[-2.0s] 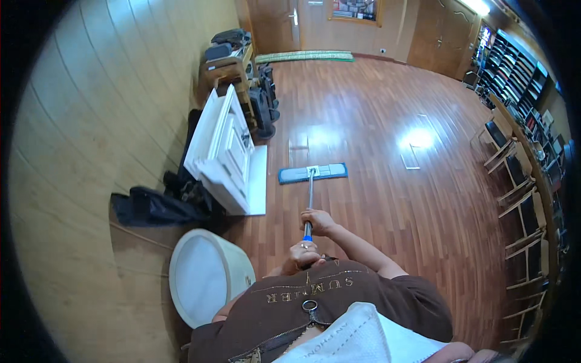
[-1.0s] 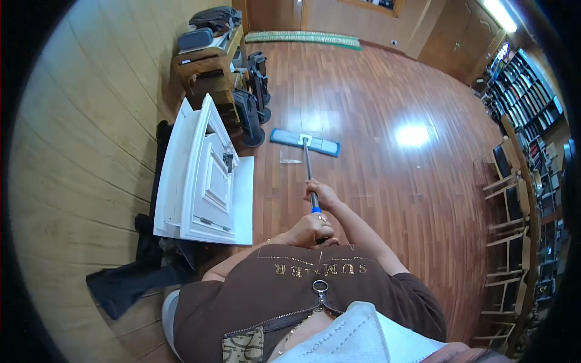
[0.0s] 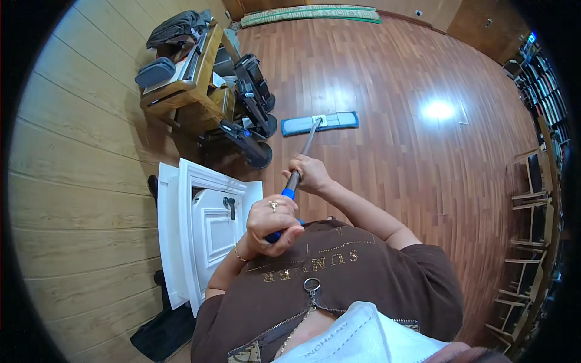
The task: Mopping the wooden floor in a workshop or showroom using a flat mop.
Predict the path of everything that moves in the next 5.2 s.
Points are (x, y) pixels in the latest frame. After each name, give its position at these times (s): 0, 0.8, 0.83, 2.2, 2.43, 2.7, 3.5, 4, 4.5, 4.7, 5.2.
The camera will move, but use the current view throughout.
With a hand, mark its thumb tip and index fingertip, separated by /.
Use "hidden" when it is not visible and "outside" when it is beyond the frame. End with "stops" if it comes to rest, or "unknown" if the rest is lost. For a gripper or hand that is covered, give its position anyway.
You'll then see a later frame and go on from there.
blue flat mop with metal handle: (320, 123) (306, 90) (305, 88) (310, 37) (313, 33) (315, 26) (318, 20) (334, 12) (349, 12) (363, 20) (379, 28)
left hand: (302, 225)/(297, 227) (295, 138)/(285, 130) (293, 136)/(283, 127) (291, 54)/(291, 46) (301, 55)/(302, 50) (287, 44)/(291, 38) (260, 16)/(258, 10) outside outside outside outside
right hand: (284, 173)/(295, 173) (280, 128)/(292, 129) (279, 128)/(291, 128) (283, 79)/(290, 80) (292, 71)/(298, 71) (293, 63)/(297, 63) (284, 54)/(290, 58) (301, 40)/(303, 41) (309, 28)/(313, 28) (331, 34)/(333, 35) (351, 36)/(351, 37)

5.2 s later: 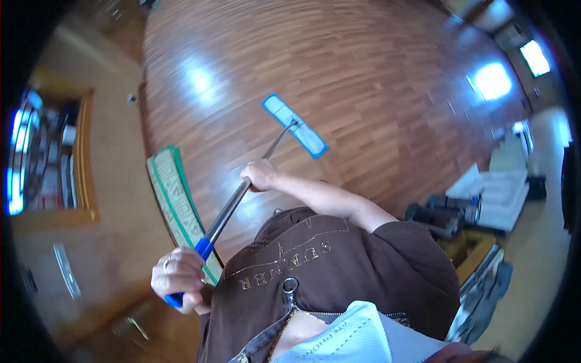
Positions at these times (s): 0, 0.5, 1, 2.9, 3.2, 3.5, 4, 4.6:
blue flat mop with metal handle: (294, 124) (360, 127) (386, 123) (455, 96) (463, 92) (466, 89) (470, 88) (473, 81)
left hand: (205, 289)/(199, 277) (228, 221)/(237, 200) (200, 189)/(235, 175) (419, 102)/(422, 98) (428, 100)/(430, 95) (434, 78)/(436, 70) (450, 82)/(452, 78) (457, 77)/(456, 69)
right hand: (255, 182)/(256, 181) (298, 154)/(300, 150) (296, 142)/(304, 143) (413, 99)/(417, 105) (420, 96)/(425, 102) (414, 86)/(419, 95) (432, 89)/(435, 96) (438, 88)/(441, 94)

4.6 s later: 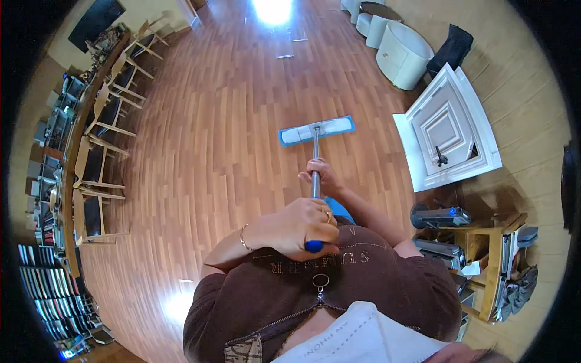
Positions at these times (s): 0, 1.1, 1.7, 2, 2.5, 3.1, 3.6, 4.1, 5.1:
blue flat mop with metal handle: (316, 131) (322, 82) (320, 56) (312, 48) (314, 37) (312, 21) (310, 14) (306, 14) (306, 4)
left hand: (336, 251)/(320, 240) (317, 178)/(309, 164) (340, 108)/(335, 101) (329, 97)/(323, 88) (323, 70)/(315, 63) (327, 47)/(319, 41) (322, 29)/(315, 24) (318, 39)/(313, 35) (309, 18)/(306, 15)
right hand: (302, 177)/(313, 176) (293, 137)/(303, 137) (312, 100)/(319, 99) (307, 98)/(316, 96) (302, 85)/(310, 83) (299, 64)/(306, 63) (299, 54)/(307, 53) (304, 52)/(309, 50) (297, 37)/(302, 35)

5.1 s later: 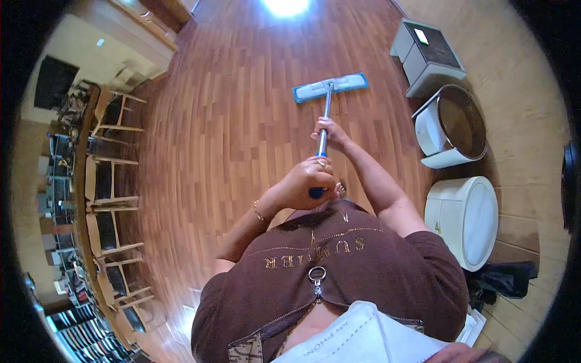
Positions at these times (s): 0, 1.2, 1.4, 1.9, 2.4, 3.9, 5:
blue flat mop with metal handle: (330, 87) (330, 43) (329, 41) (336, 29) (332, 9) outside outside
left hand: (333, 196)/(327, 191) (333, 130)/(326, 120) (325, 124)/(323, 115) (312, 93)/(301, 79) (344, 58)/(337, 51) (378, 3)/outside (391, 20)/(398, 3)
right hand: (312, 135)/(320, 133) (313, 97)/(320, 96) (310, 93)/(316, 92) (294, 87)/(304, 85) (310, 64)/(316, 62) (343, 15)/(339, 13) outside

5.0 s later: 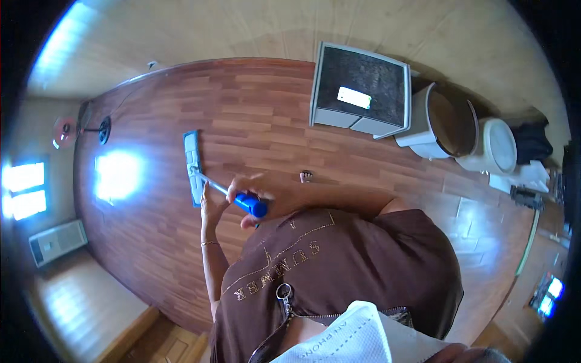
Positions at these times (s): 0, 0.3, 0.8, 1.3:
blue flat mop with metal handle: (194, 169) (198, 163) (217, 143) (267, 123)
left hand: (229, 202)/(206, 181) (222, 173)/(218, 168) (233, 165)/(227, 161) (264, 155)/(256, 156)
right hand: (246, 226)/(235, 198) (262, 212)/(250, 188) (276, 180)/(279, 166) (353, 167)/(352, 150)

